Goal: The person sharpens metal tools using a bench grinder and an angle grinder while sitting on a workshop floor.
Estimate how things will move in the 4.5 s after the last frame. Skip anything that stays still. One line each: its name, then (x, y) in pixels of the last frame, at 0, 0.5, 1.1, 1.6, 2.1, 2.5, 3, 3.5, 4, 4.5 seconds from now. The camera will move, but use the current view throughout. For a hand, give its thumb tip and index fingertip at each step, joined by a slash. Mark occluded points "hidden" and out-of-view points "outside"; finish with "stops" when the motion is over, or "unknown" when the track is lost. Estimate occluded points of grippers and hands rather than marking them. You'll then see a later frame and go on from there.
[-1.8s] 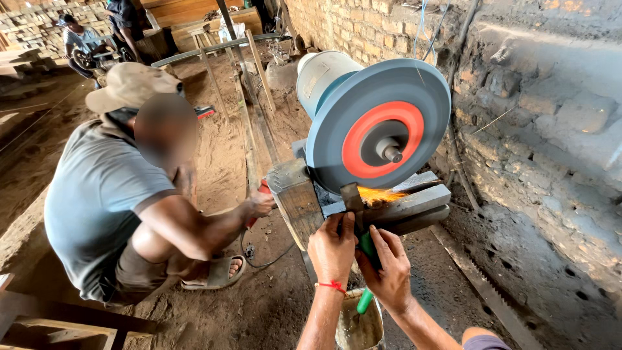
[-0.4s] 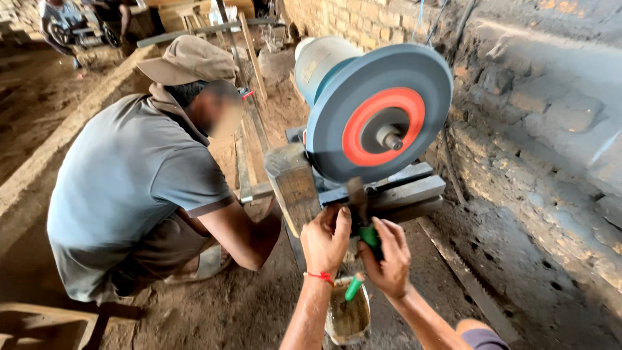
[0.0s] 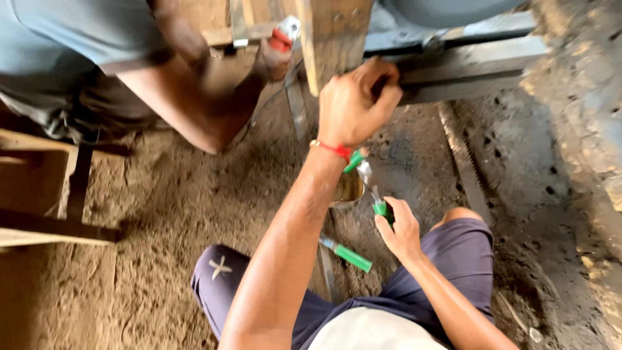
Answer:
green-handled wide chisel: (377, 201) (351, 191) hidden hidden hidden hidden hidden (388, 208) (424, 205) (431, 161)
left hand: (392, 85)/(389, 77) (390, 84)/(388, 77) (388, 88)/(384, 80) (394, 92)/(393, 83) (397, 93)/(396, 86) (397, 94)/(395, 86) (400, 96)/(398, 87) (399, 97)/(402, 86) (400, 90)/(401, 83) (397, 89)/(400, 85)
right hand: (380, 217)/(387, 200) (355, 193)/(358, 191) (357, 197)/(357, 195) (359, 201)/(359, 199) (359, 205)/(360, 201) (360, 206)/(360, 202) (360, 206)/(359, 205) (394, 211)/(390, 201) (443, 216)/(424, 195) (450, 177)/(436, 150)

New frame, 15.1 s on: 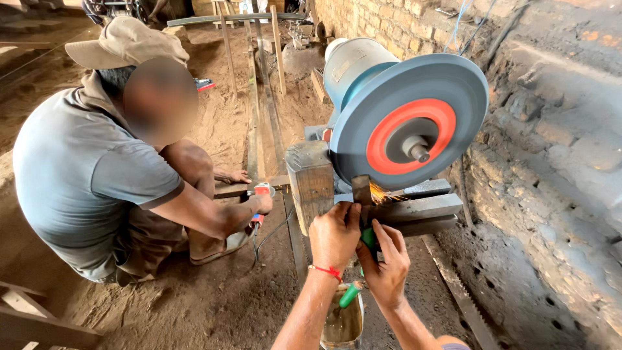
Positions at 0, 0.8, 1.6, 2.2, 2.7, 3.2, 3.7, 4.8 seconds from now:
green-handled wide chisel: (366, 227) (368, 326) (368, 321) (368, 318) (409, 301) (398, 268) (373, 233) (369, 226)
left hand: (357, 204)/(353, 207) (354, 210)/(351, 210) (352, 209)/(350, 208) (358, 210)/(357, 211) (362, 218)/(362, 214) (358, 220)/(358, 216) (363, 210)/(358, 206) (361, 204)/(360, 205)
right hand: (360, 242)/(376, 220) (369, 333)/(372, 323) (347, 316)/(347, 314) (374, 325)/(376, 314) (426, 313)/(400, 301) (415, 283)/(397, 261) (369, 248)/(384, 227) (363, 244)/(380, 224)

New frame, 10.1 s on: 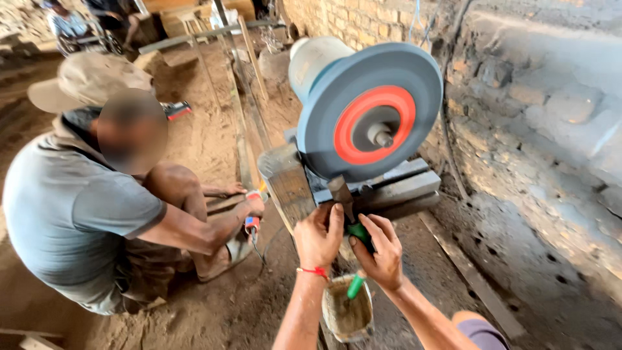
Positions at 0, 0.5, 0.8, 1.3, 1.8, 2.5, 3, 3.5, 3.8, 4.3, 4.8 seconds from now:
green-handled wide chisel: (353, 223) (374, 308) (353, 296) (347, 297) (346, 298) (349, 295) (394, 298) (408, 269) (397, 248) (389, 241) (387, 238)
right hand: (357, 236)/(365, 215) (375, 322)/(377, 305) (355, 300)/(357, 294) (353, 297)/(353, 294) (353, 298)/(354, 294) (359, 298)/(355, 296) (407, 302)/(396, 294) (427, 279)/(403, 267) (414, 258)/(395, 245) (404, 250)/(388, 239) (402, 249)/(384, 238)

